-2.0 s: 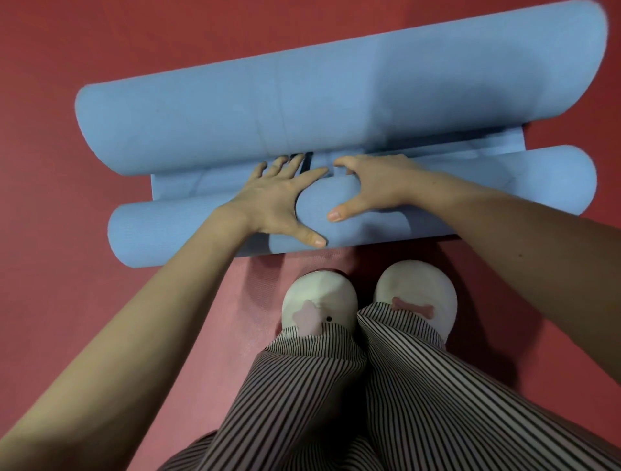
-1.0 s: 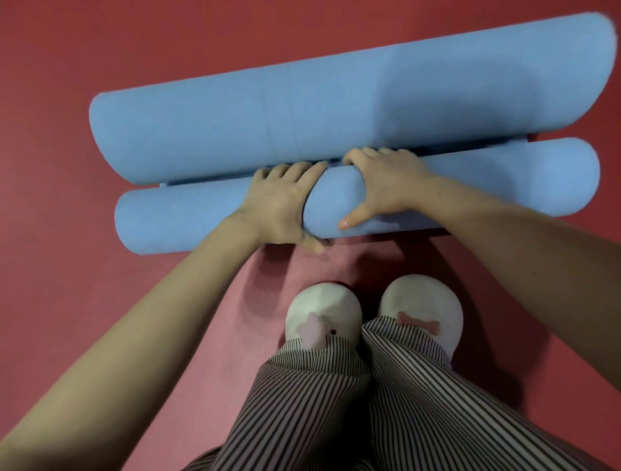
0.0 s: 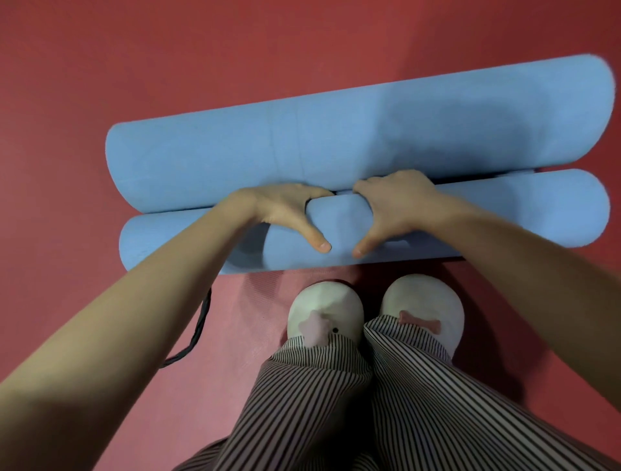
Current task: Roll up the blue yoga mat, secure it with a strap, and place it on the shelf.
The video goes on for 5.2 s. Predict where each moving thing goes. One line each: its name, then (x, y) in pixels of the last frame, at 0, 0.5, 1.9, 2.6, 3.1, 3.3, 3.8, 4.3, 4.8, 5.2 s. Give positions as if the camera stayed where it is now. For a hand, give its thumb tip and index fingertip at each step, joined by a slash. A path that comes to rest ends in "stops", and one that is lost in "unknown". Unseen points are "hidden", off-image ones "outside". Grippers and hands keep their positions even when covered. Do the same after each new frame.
blue yoga mat: (354, 180) (350, 145) (342, 175) (357, 190) (363, 191) (362, 193) (379, 183) (397, 178) (403, 191) (398, 194)
left hand: (327, 253)/(341, 210) (335, 230)/(334, 145) (346, 242)/(332, 181) (347, 273)/(353, 210) (351, 268)/(351, 202) (341, 289)/(335, 201) (362, 264)/(356, 187) (374, 254)/(371, 190) (385, 258)/(383, 217) (387, 255)/(376, 236)
right hand: (353, 256)/(362, 203) (346, 209)/(369, 131) (350, 247)/(355, 200) (349, 246)/(362, 198) (351, 237)/(360, 212) (351, 238)/(353, 197) (377, 220)/(384, 204) (381, 239)/(397, 187) (380, 213)/(395, 217) (379, 217)/(399, 224)

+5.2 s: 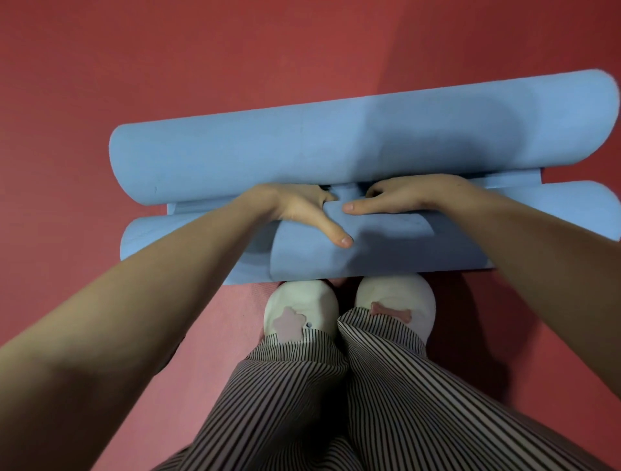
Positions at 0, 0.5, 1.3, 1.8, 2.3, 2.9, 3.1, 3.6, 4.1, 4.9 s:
blue yoga mat: (361, 186) (357, 184) (354, 158) (353, 156) (355, 147) (354, 168) (352, 164) (354, 156) (351, 140) (352, 170)
left hand: (350, 248)/(345, 230) (352, 241)/(341, 226) (345, 243)/(341, 183) (348, 218)/(342, 170) (338, 228)/(337, 159) (338, 244)/(342, 193) (337, 225)/(344, 191) (340, 232)/(335, 155) (337, 208)/(338, 156) (345, 202)/(341, 179)
right hand: (343, 210)/(365, 216) (335, 216)/(352, 195) (346, 159)/(353, 146) (337, 219)/(358, 164) (336, 180)/(356, 156) (337, 195)/(361, 172) (335, 189)/(356, 166) (333, 169)/(356, 162) (345, 136)/(360, 127) (331, 187)/(359, 167)

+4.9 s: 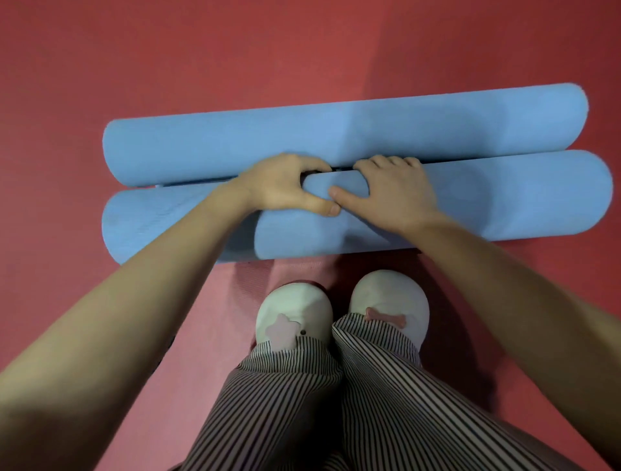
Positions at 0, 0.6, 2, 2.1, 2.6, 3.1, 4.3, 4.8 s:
blue yoga mat: (349, 175) (348, 158) (350, 175) (350, 172) (350, 170) (352, 165) (351, 150) (354, 203)
left hand: (342, 207)/(337, 184) (339, 219)/(330, 170) (338, 205)/(326, 160) (336, 222)/(325, 157) (339, 207)/(335, 166) (340, 191)/(332, 142) (330, 199)/(339, 122) (326, 249)/(343, 189)
right hand: (328, 192)/(355, 172) (330, 161)/(357, 117) (331, 175)/(356, 159) (333, 166)/(357, 143) (344, 144)/(361, 146) (322, 203)/(352, 148) (325, 194)/(352, 121) (325, 252)/(351, 180)

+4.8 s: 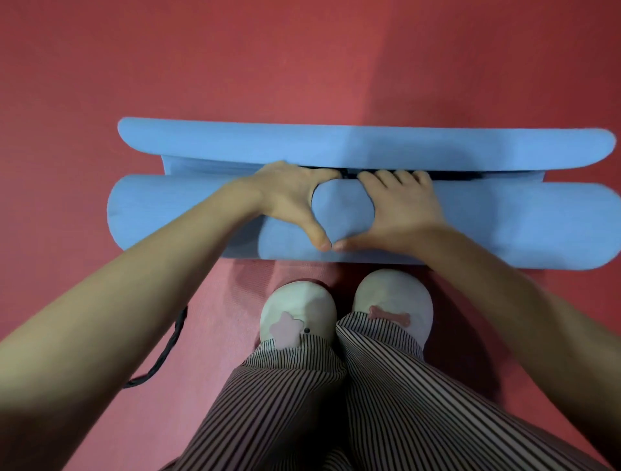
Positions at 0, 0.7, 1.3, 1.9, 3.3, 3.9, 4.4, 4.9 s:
blue yoga mat: (359, 202) (364, 179) (363, 212) (355, 188) (359, 186) (373, 200) (376, 216) (425, 172)
left hand: (331, 248)/(348, 188) (338, 215)/(345, 145) (346, 234)/(346, 206) (340, 217)/(325, 164) (336, 186)/(305, 174) (398, 230)/(377, 148) (407, 254)/(394, 157) (437, 229)/(420, 137)
right hand: (330, 251)/(355, 179) (336, 182)/(357, 112) (333, 203)/(356, 189) (337, 129)/(350, 149) (334, 167)/(352, 144) (383, 214)/(430, 177) (440, 197)/(422, 216) (457, 154)/(457, 182)

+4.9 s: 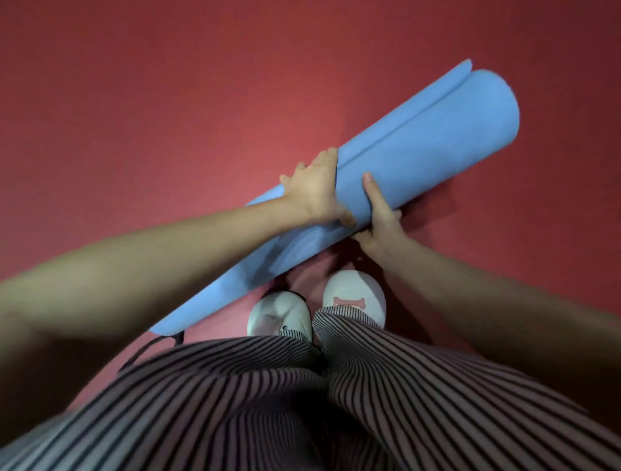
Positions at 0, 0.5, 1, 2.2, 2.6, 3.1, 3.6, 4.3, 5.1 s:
blue yoga mat: (344, 189) outside (223, 47) hidden hidden hidden hidden hidden hidden
left hand: (356, 225)/(335, 168) (436, 51)/outside (232, 202)/outside unknown
right hand: (359, 174)/(373, 195) outside (181, 158)/(317, 5) unknown

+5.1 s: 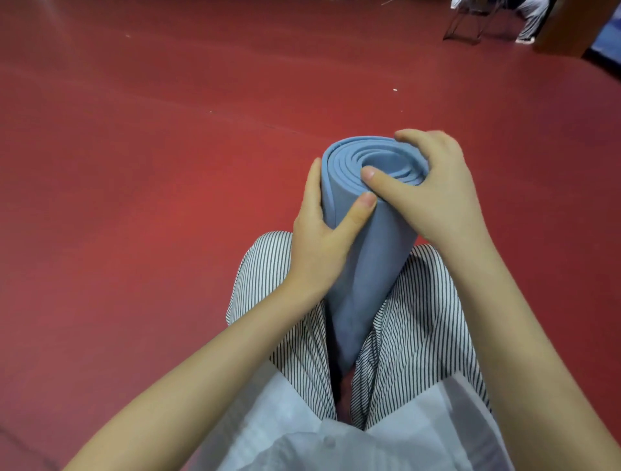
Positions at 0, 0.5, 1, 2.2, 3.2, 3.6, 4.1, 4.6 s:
black loop strap: hidden (186, 351) (211, 346) (205, 247) (263, 147) (356, 140) (387, 144) (388, 160)
left hand: (368, 194)/(325, 155) (180, 225)/(192, 233) (191, 336)/(195, 341) (189, 234)/(193, 233) (276, 111)/(272, 106) (303, 126)/(316, 114) (346, 119)/(363, 120) (350, 136)/(333, 150)
right hand: (357, 168)/(382, 137) (164, 243)/(175, 238) (172, 308)/(183, 299) (195, 235)/(209, 241) (246, 102)/(274, 127) (354, 125)/(374, 105) (373, 136)/(394, 138) (388, 130)/(427, 164)

